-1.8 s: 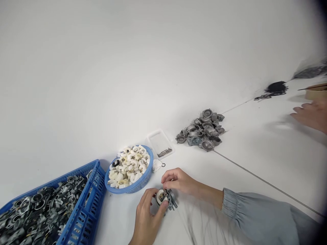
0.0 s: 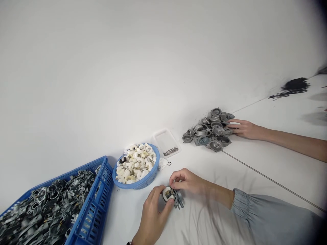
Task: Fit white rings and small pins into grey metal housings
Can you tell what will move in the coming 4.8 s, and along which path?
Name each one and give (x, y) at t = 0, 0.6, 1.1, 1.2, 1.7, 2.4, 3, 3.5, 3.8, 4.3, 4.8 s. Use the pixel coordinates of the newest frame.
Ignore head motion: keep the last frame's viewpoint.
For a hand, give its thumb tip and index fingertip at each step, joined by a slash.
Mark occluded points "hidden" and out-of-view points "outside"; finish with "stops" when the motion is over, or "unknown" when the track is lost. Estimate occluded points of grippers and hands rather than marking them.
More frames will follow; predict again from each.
right hand: (171, 187)/(169, 187) (169, 185)/(170, 185) (170, 185)/(170, 185) (170, 185)/(171, 185) (170, 185)/(171, 185) (168, 185)/(170, 185) (170, 184)/(170, 185) (169, 184)/(168, 186) (170, 185)/(170, 188) (171, 193)/(170, 187) (172, 197)/(168, 188)

